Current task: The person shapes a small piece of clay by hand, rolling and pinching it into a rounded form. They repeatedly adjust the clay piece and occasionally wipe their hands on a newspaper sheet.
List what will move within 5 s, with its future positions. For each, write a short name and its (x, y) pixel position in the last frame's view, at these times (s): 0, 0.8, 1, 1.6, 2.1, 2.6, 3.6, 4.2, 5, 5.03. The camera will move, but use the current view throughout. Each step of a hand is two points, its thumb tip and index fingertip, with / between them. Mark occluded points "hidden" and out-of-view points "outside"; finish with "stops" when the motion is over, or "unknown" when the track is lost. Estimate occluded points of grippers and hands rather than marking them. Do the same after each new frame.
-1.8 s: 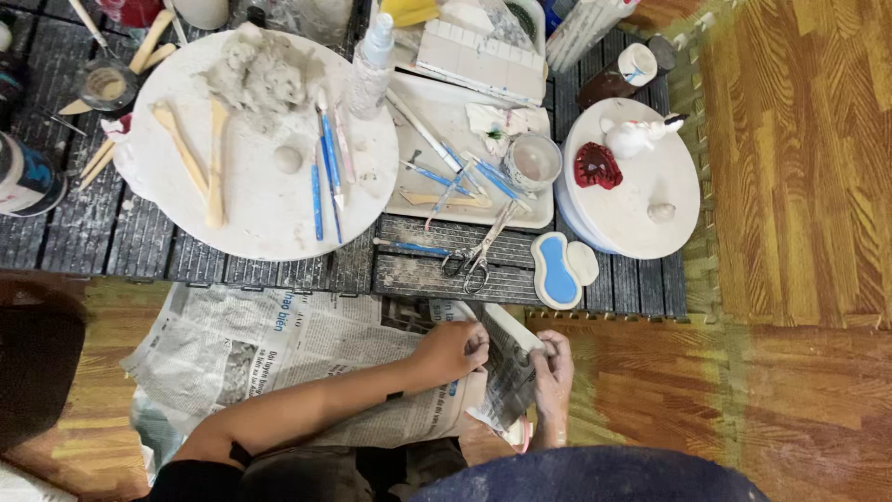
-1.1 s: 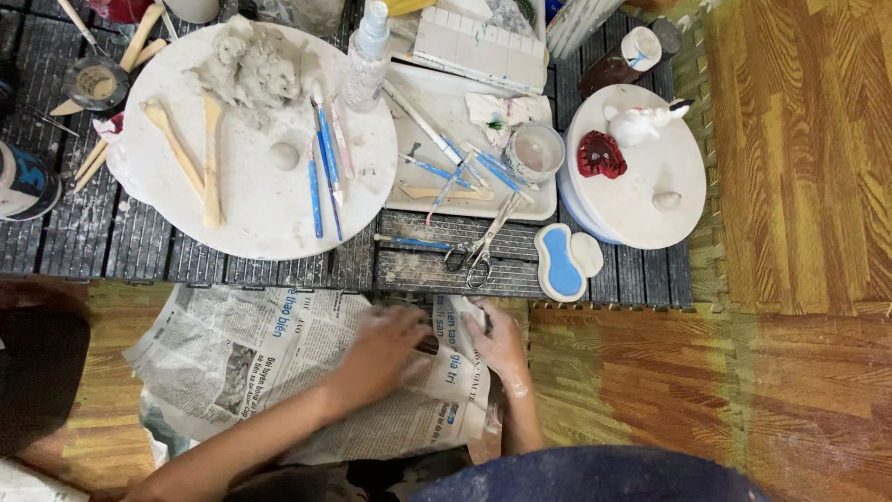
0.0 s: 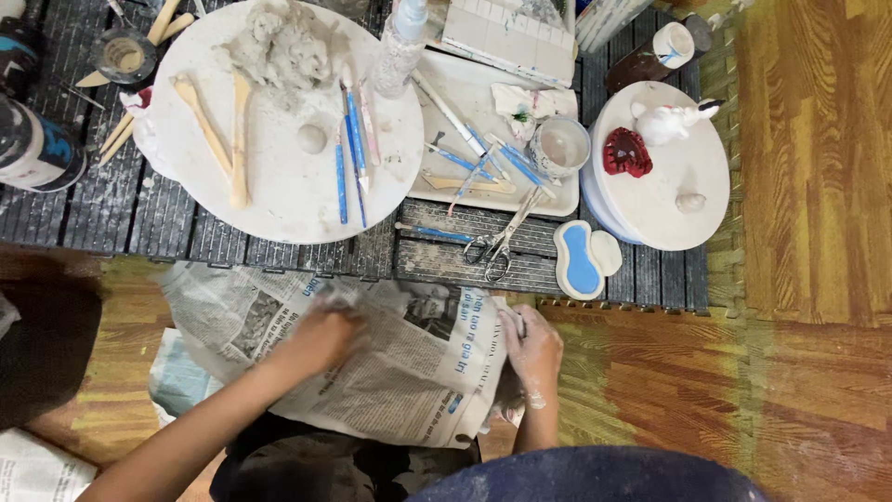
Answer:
black-and-white newspaper sheet: (341, 356) (339, 359) (321, 360) (178, 312) (176, 281) (156, 307) (156, 307) (156, 307) (242, 337) (251, 337)
newspaper with red SAIGON masthead: (509, 383) (562, 378) (562, 333) (350, 336) (332, 346) (323, 351) (406, 355) (371, 341) (381, 338) (382, 339)
left hand: (368, 340)/(358, 333) (347, 324)/(344, 305) (340, 317)/(337, 309) (225, 333)/(223, 326) (198, 271)/(150, 254) (367, 382)/(378, 297) (421, 380)/(431, 306) (291, 270)/(259, 265) (205, 319)/(193, 301) (243, 324)/(234, 303)
right hand: (503, 314)/(511, 312) (623, 374)/(615, 376) (474, 389)/(479, 341) (306, 343)/(300, 304) (419, 314)/(431, 308) (487, 296)/(479, 309) (542, 357)/(552, 349) (395, 312)/(407, 281) (355, 350)/(353, 300) (355, 350)/(353, 300)

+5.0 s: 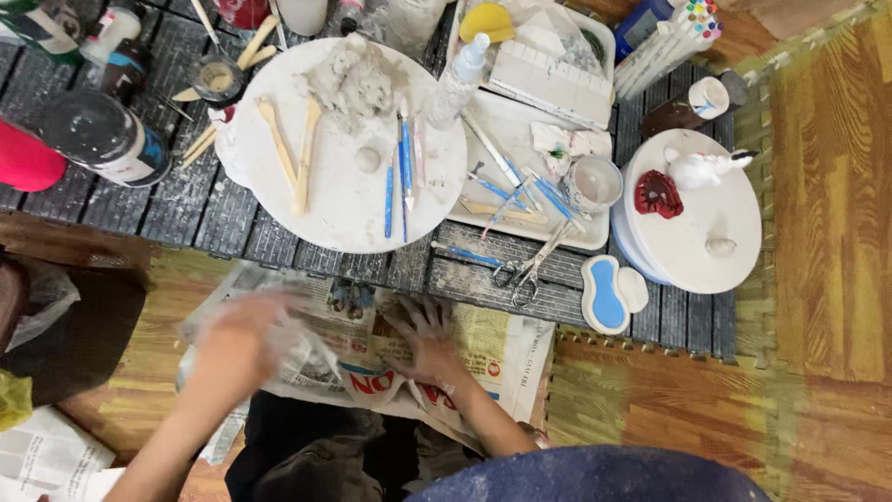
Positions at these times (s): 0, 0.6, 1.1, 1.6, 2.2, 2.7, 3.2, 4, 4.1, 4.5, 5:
black-and-white newspaper sheet: (293, 342) (247, 313) (495, 358) (238, 326) (263, 328) (233, 355) stops
newspaper with red SAIGON masthead: (411, 356) (389, 350) (380, 353) (376, 358) (411, 388) (363, 374) outside stops
small clay ball: (367, 159) (367, 159) (367, 159) (367, 159) (367, 159) (367, 159) (367, 159) (388, 238) (389, 240) (394, 258) (434, 162)
left hand: (291, 327)/(285, 308) (357, 335)/(334, 271) (328, 289)/(311, 276) (319, 302)/(294, 262) (351, 338)/(337, 303) (272, 294)/(273, 269) (334, 183)/(333, 160) (390, 260)/(381, 228) (389, 263)/(383, 228) (402, 262)/(393, 235) (343, 75)/(342, 37)
right hand: (384, 364)/(387, 316) (436, 310)/(470, 299) (443, 307)/(472, 296) (423, 330)/(442, 299) (346, 376)/(358, 325) (325, 334)/(329, 312) (356, 339)/(356, 327) (393, 247)/(394, 218) (396, 248)/(398, 222) (399, 251)/(400, 229) (435, 169)/(432, 143)

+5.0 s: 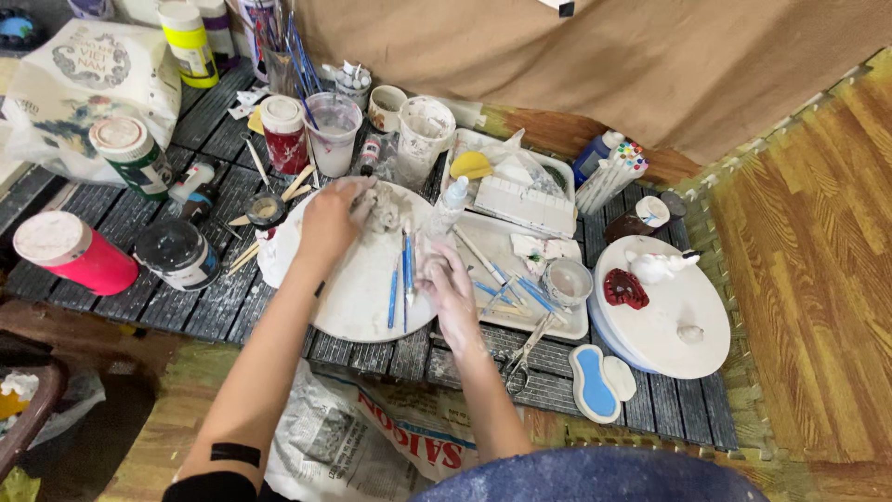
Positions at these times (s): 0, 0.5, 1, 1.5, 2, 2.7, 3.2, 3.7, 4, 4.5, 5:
small clay ball: (433, 265) (381, 200) (396, 214) (383, 243) (392, 267) (416, 294) (425, 318) (391, 330) (401, 321) (417, 317) (400, 307)
left hand: (370, 208)/(371, 185) (364, 196)/(365, 183) (333, 198)/(344, 189) (366, 245)/(363, 232) (348, 229)/(354, 224) (365, 242)/(368, 202) (376, 295)/(382, 278) (306, 281)/(297, 260) (329, 301)/(310, 286) (342, 316)/(330, 289) (338, 312)/(320, 288)
right hand: (434, 268)/(431, 250) (384, 211)/(390, 181) (386, 212)/(405, 179) (375, 248)/(378, 235) (404, 250)/(398, 249) (427, 269)/(421, 289) (468, 287)/(437, 323) (402, 307)/(393, 294) (416, 288)/(388, 300) (449, 281)/(435, 325) (389, 307)/(411, 278)

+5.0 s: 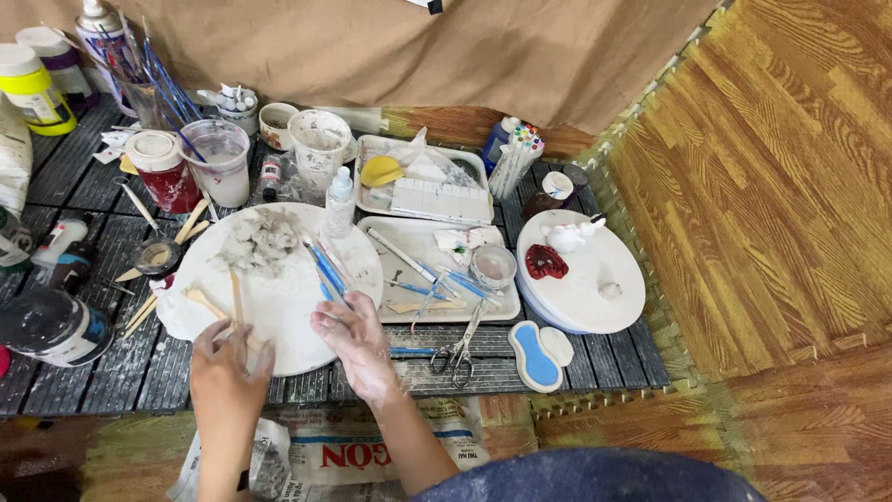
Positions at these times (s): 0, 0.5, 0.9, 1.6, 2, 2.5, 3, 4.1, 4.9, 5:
small clay ball: (341, 328) (303, 333) (326, 331) (336, 322) (339, 309) (315, 315) (305, 319) (284, 330) (283, 325) (304, 333)
shorter wooden sculpting tool: (208, 304) (149, 328) (133, 336) (114, 304) (172, 279) (171, 297) stops
longer wooden sculpting tool: (237, 307) (212, 332) (196, 339) (152, 282) (191, 291) (180, 317) stops
left hand: (273, 348)/(247, 328) (258, 352)/(242, 330) (232, 357)/(220, 335) (156, 323)/(142, 302) (227, 303)/(217, 285) (318, 329)/(313, 295) (314, 334)/(310, 307) (282, 317)/(299, 316) (258, 311)/(287, 289) (264, 326)/(295, 294)
right hand: (325, 330)/(343, 296) (300, 313)/(287, 319) (319, 318)/(318, 308) (326, 303)/(331, 302) (352, 292)/(328, 291) (329, 304)/(318, 298) (321, 318)/(316, 307) (303, 263)/(308, 239) (280, 343)/(277, 306) (304, 335)/(298, 312)

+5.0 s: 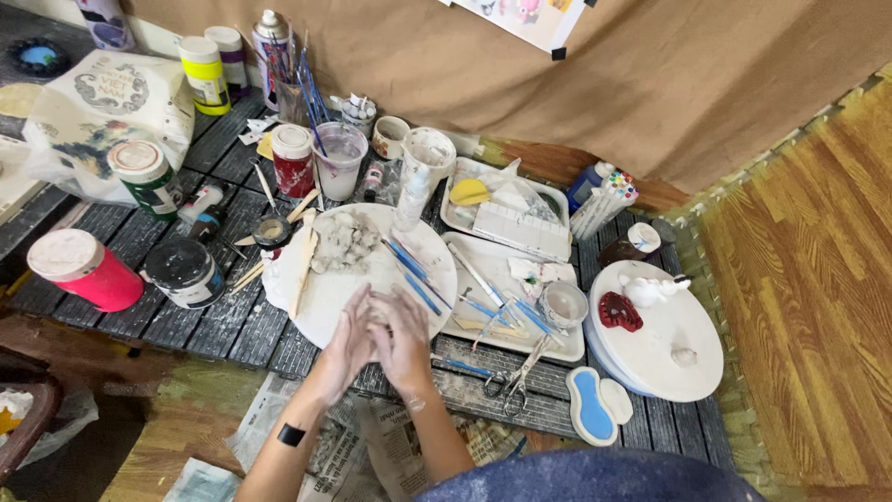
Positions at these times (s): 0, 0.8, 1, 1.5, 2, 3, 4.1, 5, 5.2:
small clay ball: (374, 321) hidden hidden hidden hidden hidden hidden hidden (405, 366)
left hand: (344, 305)/(372, 284) (401, 335)/(422, 290) (381, 323)/(416, 278) (342, 322)/(413, 275) (314, 308)/(398, 268) (324, 334)/(386, 268) (356, 382)/(397, 283) (366, 346)/(421, 291) (348, 310)/(411, 275)
right hand: (372, 323)/(372, 300) (429, 340)/(447, 284) (401, 386)/(419, 303) (364, 432)/(381, 348) (392, 361)/(394, 297) (420, 322)/(433, 285) (384, 441)/(406, 329) (400, 380)/(426, 300) (395, 388)/(417, 306)

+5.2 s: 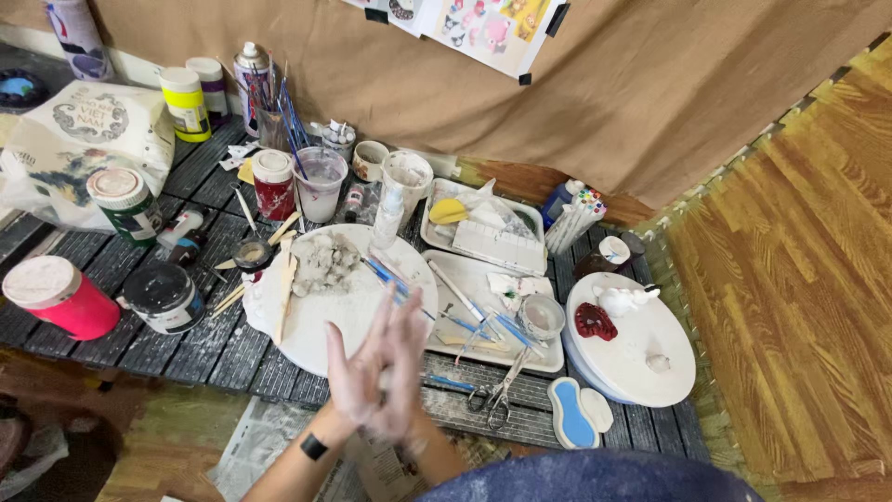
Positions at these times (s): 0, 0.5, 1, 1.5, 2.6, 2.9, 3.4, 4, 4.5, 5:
small clay ball: (386, 376) (391, 374) (395, 372) (399, 370) (379, 346) (376, 346) (377, 361) (385, 368) (385, 373) (382, 375)
left hand: (329, 325)/(391, 289) (357, 325)/(402, 289) (331, 316)/(375, 289) (401, 383)/(405, 348) (375, 362)/(362, 327) (377, 364)/(368, 332) (382, 374)/(377, 343) (383, 381)/(372, 343) (385, 388)/(374, 345) (383, 391)/(377, 349)
right hand: (376, 396)/(396, 316) (363, 407)/(377, 345) (355, 396)/(363, 353) (428, 322)/(422, 305) (373, 357)/(383, 334) (375, 360)/(383, 333) (383, 370)/(385, 342) (376, 380)/(385, 352) (378, 376)/(367, 367) (373, 380)/(360, 372)

